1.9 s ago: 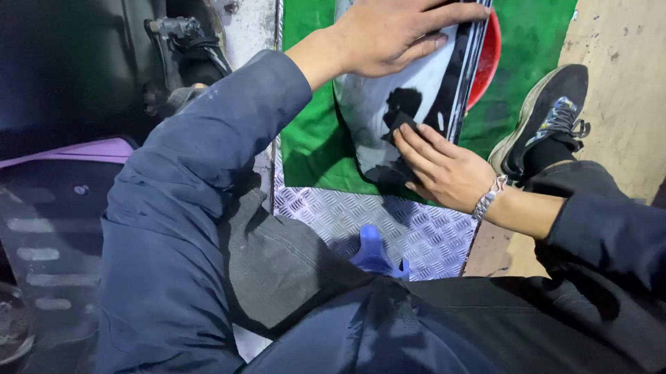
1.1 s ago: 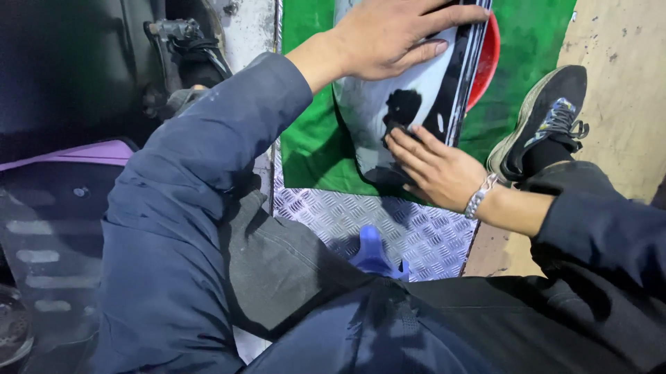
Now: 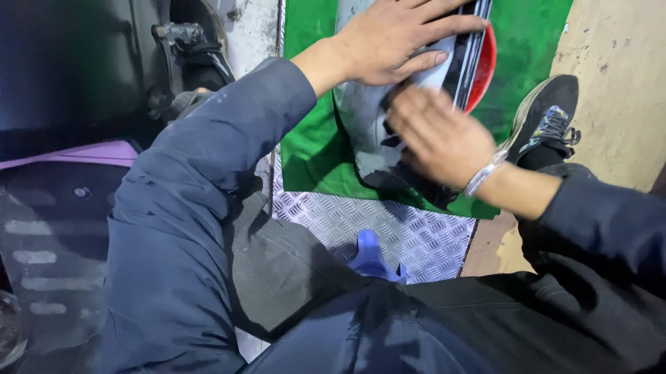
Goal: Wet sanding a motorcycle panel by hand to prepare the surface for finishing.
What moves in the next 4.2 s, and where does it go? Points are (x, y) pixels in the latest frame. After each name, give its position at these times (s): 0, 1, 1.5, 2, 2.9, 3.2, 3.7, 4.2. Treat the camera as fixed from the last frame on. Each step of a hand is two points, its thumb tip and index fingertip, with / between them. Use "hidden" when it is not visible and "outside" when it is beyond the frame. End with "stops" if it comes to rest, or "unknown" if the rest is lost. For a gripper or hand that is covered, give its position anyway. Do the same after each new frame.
small dark piece of sandpaper: (393, 99) (488, 100) (425, 118) hidden hidden hidden (422, 105) (422, 113)
black and grey motorcycle panel: (406, 87) (412, 84) (419, 76) (412, 79) (404, 80) (402, 83) (399, 88) (396, 90)
left hand: (442, 58)/(481, 19) (432, 55)/(474, 18) (436, 51)/(480, 12) (433, 58)/(474, 22) (434, 40)/(472, 19) (435, 46)/(473, 19) (430, 57)/(470, 26) (430, 59)/(466, 28)
right hand: (412, 143)/(389, 106) (506, 96)/(490, 79) (425, 77)/(436, 77) (439, 64)/(442, 57) (440, 138)/(432, 129) (426, 186)/(407, 167) (435, 157)/(425, 114) (434, 181)/(419, 128)

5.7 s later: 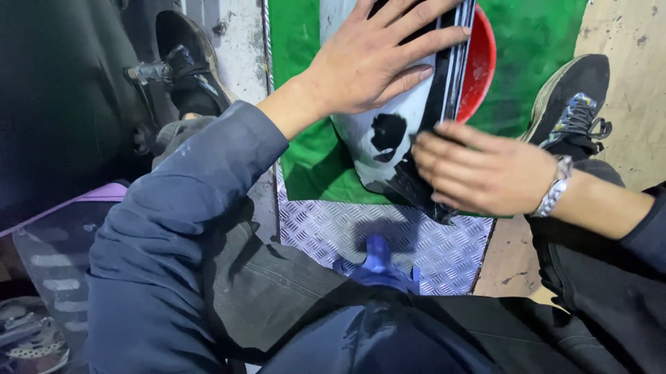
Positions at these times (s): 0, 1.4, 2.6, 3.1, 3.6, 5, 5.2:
small dark piece of sandpaper: (415, 143) (428, 108) hidden hidden (413, 152) (436, 94) (421, 143)
right hand: (432, 194)/(414, 161) (436, 163)/(419, 122) (438, 145)/(425, 110) (430, 168)/(422, 128) (427, 190)/(414, 165) (476, 140)/(432, 115) (451, 182)/(417, 159)

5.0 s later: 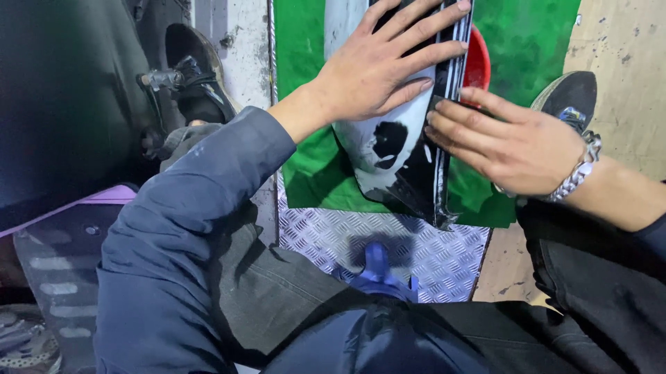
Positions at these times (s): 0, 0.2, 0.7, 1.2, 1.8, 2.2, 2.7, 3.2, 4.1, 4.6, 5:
small dark piece of sandpaper: (434, 107) (420, 152) (419, 145) (413, 156) (407, 169) (408, 171) (415, 159) (427, 146) (414, 160) (406, 175) (411, 163)
right hand: (472, 150)/(430, 126) (449, 190)/(416, 168) (446, 158)/(417, 144) (443, 144)/(428, 128) (439, 196)/(416, 182) (437, 197)/(417, 183) (437, 169)/(419, 159) (451, 153)/(425, 133) (436, 175)/(420, 159) (440, 202)/(415, 185) (438, 188)/(412, 171)

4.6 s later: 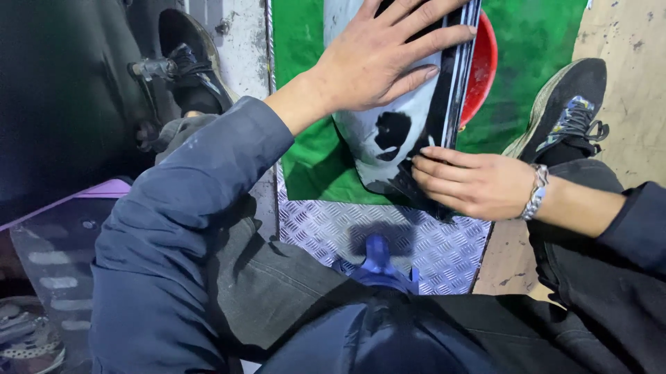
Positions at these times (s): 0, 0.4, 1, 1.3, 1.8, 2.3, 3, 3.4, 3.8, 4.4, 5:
small dark piece of sandpaper: (410, 168) (415, 156) (418, 147) (411, 164) (420, 138) (421, 133) (430, 118) (428, 122) (426, 127) (418, 154) (415, 155)
right hand: (445, 196)/(418, 178) (442, 181)/(416, 164) (445, 154)/(421, 142) (439, 186)/(415, 171) (436, 154)/(423, 134) (439, 138)/(417, 121) (450, 124)/(433, 104) (445, 129)/(430, 112) (442, 133)/(428, 116) (444, 167)/(418, 153) (436, 158)/(417, 146)

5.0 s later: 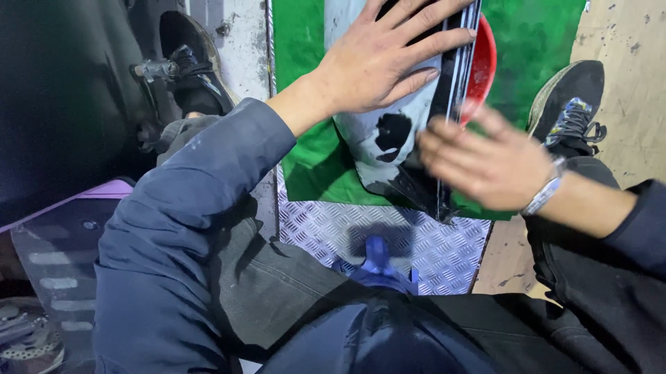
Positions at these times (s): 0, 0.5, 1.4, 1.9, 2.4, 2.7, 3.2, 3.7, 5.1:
small dark piece of sandpaper: (415, 156) (410, 171) (424, 136) (420, 145) (409, 169) (421, 147) (410, 172) (422, 141) (416, 167)
right hand: (437, 158)/(417, 146) (438, 181)/(412, 166) (444, 143)/(424, 121) (435, 150)/(420, 132) (439, 190)/(414, 173) (437, 146)/(422, 132) (442, 180)/(415, 166) (442, 145)/(425, 129) (446, 166)/(415, 153)

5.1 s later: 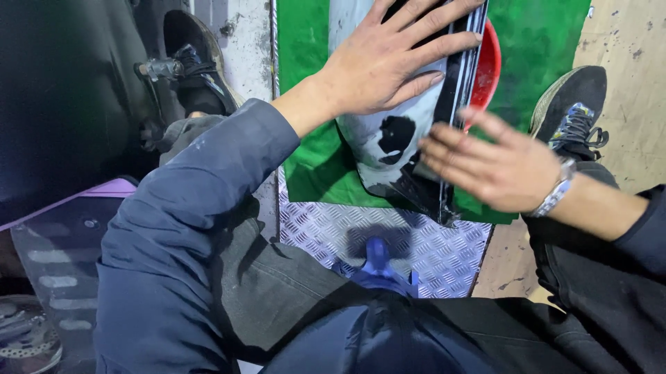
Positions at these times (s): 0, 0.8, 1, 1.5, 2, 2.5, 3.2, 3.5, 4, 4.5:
small dark piece of sandpaper: (420, 167) (417, 177) (426, 157) (425, 162) (417, 182) (429, 163) (423, 175) (418, 183) (428, 154) (421, 168)
right hand: (450, 167)/(419, 153) (439, 173)/(420, 164) (451, 150)/(426, 137) (443, 157)/(428, 140) (447, 191)/(418, 174) (453, 157)/(432, 144) (444, 175)/(421, 160) (444, 184)/(418, 172) (446, 152)/(430, 135) (439, 164)/(423, 148)

